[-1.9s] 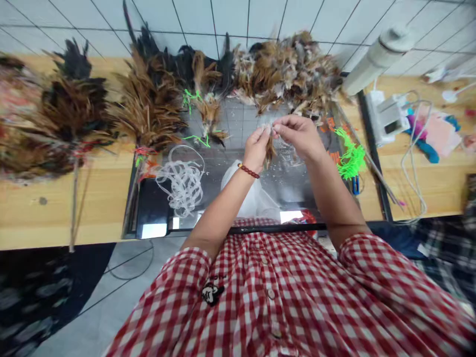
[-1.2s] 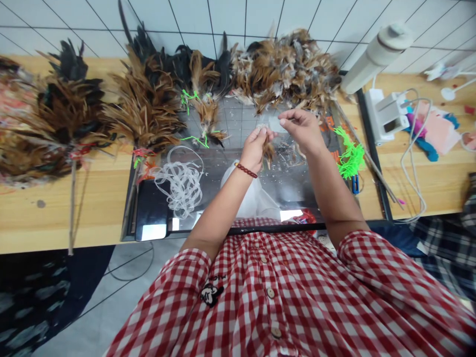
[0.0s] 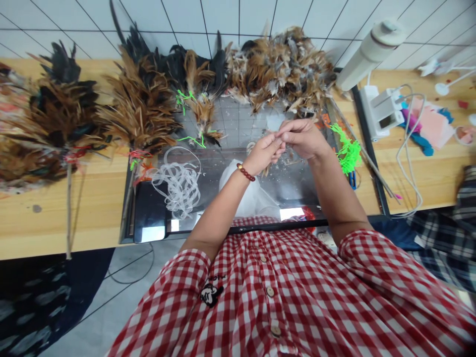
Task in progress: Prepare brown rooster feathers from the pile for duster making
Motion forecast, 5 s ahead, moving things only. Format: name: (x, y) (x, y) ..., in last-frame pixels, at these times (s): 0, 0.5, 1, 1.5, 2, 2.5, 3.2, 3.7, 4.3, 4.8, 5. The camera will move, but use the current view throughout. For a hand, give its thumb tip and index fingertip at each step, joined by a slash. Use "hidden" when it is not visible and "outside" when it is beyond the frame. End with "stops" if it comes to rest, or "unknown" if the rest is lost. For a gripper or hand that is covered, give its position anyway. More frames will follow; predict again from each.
small brown feather bundle: (272, 151) (267, 149) (259, 143) (283, 159) (279, 159) (277, 157) (280, 161) (278, 165) (280, 159) (256, 147) (257, 158)
short neon green string: hidden hidden (330, 159) (303, 122) (296, 146) (358, 149) (302, 140) (289, 146) (274, 144) (262, 142) (268, 154)
left hand: (290, 134)/(281, 146) (271, 121)/(270, 134) (257, 118)/(260, 126) (302, 141)/(292, 151) (297, 132)/(287, 147) (294, 133)/(284, 146) (299, 134)/(289, 147) (302, 147)/(288, 160) (292, 150)/(284, 163) (268, 132)/(267, 142) (267, 132)/(264, 143)
right hand: (282, 139)/(279, 138) (298, 126)/(304, 122) (330, 156)/(331, 157) (298, 124)/(308, 125) (324, 142)/(324, 130) (347, 148)/(350, 148) (313, 137)/(304, 140) (285, 141)/(282, 147) (280, 141)/(281, 145) (267, 143)/(270, 148) (269, 148)/(273, 150)

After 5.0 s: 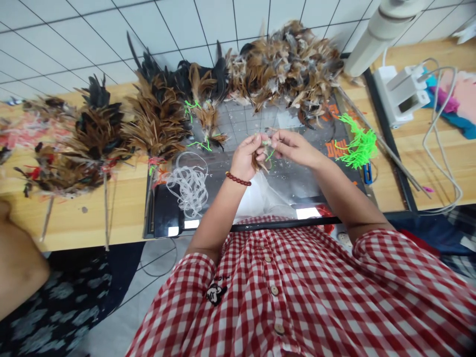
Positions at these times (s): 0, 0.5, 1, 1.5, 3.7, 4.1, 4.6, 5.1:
small brown feather bundle: (259, 157) (267, 164) (263, 165) (264, 152) (264, 148) (262, 156) (269, 155) (266, 158)
short neon green string: (269, 152) (272, 148) (276, 143) (271, 137) (259, 142) (262, 145) stops
left hand: (266, 130)/(264, 141) (273, 152)/(273, 156) (263, 136)/(263, 147) (269, 141)/(267, 152) (267, 130)/(266, 147) (268, 133)/(265, 148) (274, 151)/(270, 162) (275, 142)/(271, 152)
right hand: (268, 146)/(275, 147) (258, 147)/(263, 142) (263, 155)/(264, 145) (268, 143)/(270, 139) (265, 147)/(272, 150) (272, 145)/(276, 144) (261, 144)/(264, 137) (267, 144)/(273, 148)

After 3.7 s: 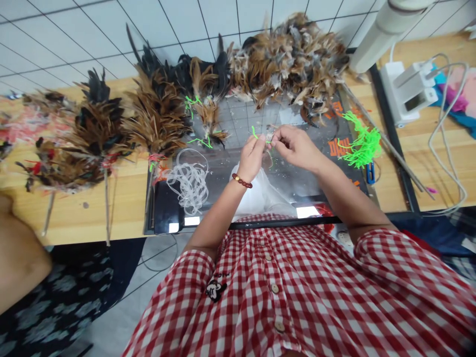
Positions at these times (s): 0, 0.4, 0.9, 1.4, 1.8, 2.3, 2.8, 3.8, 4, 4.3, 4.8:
small brown feather bundle: (265, 146) (263, 154) (270, 153) (267, 156) (266, 154) (260, 145) (268, 146) (276, 133) (276, 127) (242, 117) (210, 108)
short neon green string: (260, 140) (263, 143) (264, 144) (264, 145) (268, 144) (269, 144) (268, 138) (270, 146) (264, 144) (231, 129) (206, 138)
left hand: (268, 127)/(268, 145) (270, 130)/(267, 146) (275, 149)/(271, 160) (276, 140)/(272, 150) (272, 145)/(269, 148) (265, 145)/(267, 142) (258, 142)/(259, 144) (274, 144)/(260, 149) (268, 143)/(256, 143) (227, 125)/(220, 129) (212, 128)/(212, 126)
right hand: (266, 145)/(273, 148) (273, 142)/(277, 142) (262, 142)/(265, 135) (269, 142)/(275, 145) (272, 148)/(276, 151) (265, 148)/(268, 138) (282, 136)/(284, 141) (274, 152)/(271, 151) (270, 157)/(264, 157) (265, 165)/(260, 166) (254, 177)/(248, 158)

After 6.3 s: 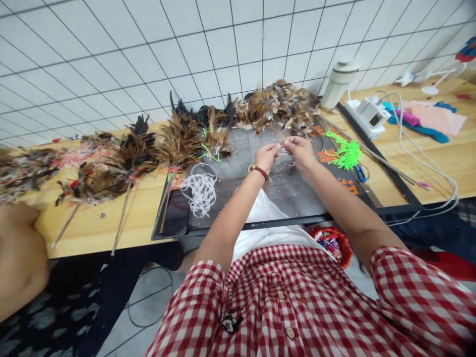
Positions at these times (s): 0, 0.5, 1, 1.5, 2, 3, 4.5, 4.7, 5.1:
thin bunch of brown feathers: (280, 147) (261, 158) (263, 149) (265, 148) (265, 150) (267, 148) (263, 145) (266, 144) (272, 147)
left hand: (279, 145)/(280, 146) (259, 142)/(260, 144) (265, 144)/(264, 144) (266, 143)/(266, 146) (267, 147)/(265, 148) (272, 146)/(271, 149) (268, 146)/(269, 144) (269, 146)/(270, 145) (278, 148)/(277, 151)
right hand: (278, 142)/(284, 144) (292, 140)/(289, 138) (269, 138)/(274, 138) (262, 143)/(269, 143) (290, 137)/(286, 134) (280, 148)/(280, 151) (305, 147)/(306, 146) (299, 151)/(302, 152) (289, 151)/(288, 153)

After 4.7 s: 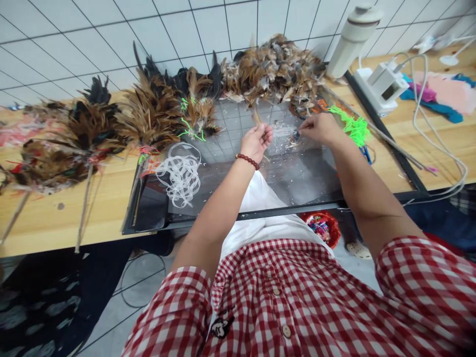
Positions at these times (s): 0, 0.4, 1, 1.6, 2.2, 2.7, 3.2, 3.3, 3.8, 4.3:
thin bunch of brown feathers: (259, 121) (267, 124) (280, 129) (287, 131) (281, 127) (253, 120) (251, 121) stops
heap of loose brown feathers: (274, 71) (274, 71) (274, 71) (274, 71) (274, 71) (274, 71) (274, 71) (265, 70) (263, 73) (273, 88)
left hand: (263, 124)/(264, 122) (273, 126)/(272, 129) (282, 133)/(280, 135) (286, 136)/(287, 137) (286, 132)/(285, 137) (260, 121)/(262, 121) (256, 122)/(258, 123) (254, 123)/(257, 124) (255, 124)/(258, 125) (259, 122)/(260, 124)
right hand: (297, 131)/(300, 132) (286, 129)/(284, 132) (280, 131)/(276, 133) (280, 129)/(284, 134) (279, 127)/(283, 132) (295, 111)/(295, 108) (275, 89)/(285, 64) (265, 88)/(275, 59) (268, 91)/(262, 88) unknown

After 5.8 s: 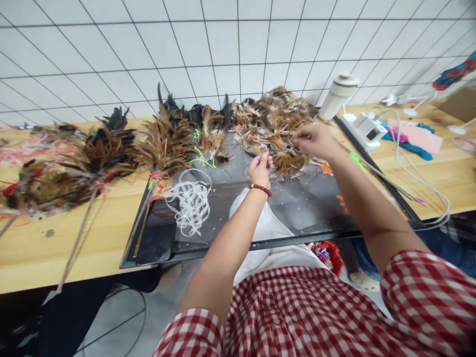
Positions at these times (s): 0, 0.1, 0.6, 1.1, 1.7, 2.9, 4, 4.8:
thin bunch of brown feathers: (263, 152) (266, 154) (276, 155) (288, 163) (278, 165) (279, 164) (280, 169) (287, 170)
left hand: (266, 153)/(269, 154) (267, 153)/(269, 154) (278, 156)/(281, 158) (288, 163)/(290, 167) (278, 153)/(279, 161) (280, 156)/(280, 160) (286, 155)/(282, 161) (301, 163)/(293, 170)
right hand: (298, 139)/(291, 138) (287, 159)/(278, 162) (287, 147)/(281, 148) (290, 159)/(293, 163) (280, 162)/(285, 162) (294, 154)/(288, 155) (292, 153)/(292, 158) (293, 160)/(287, 160)

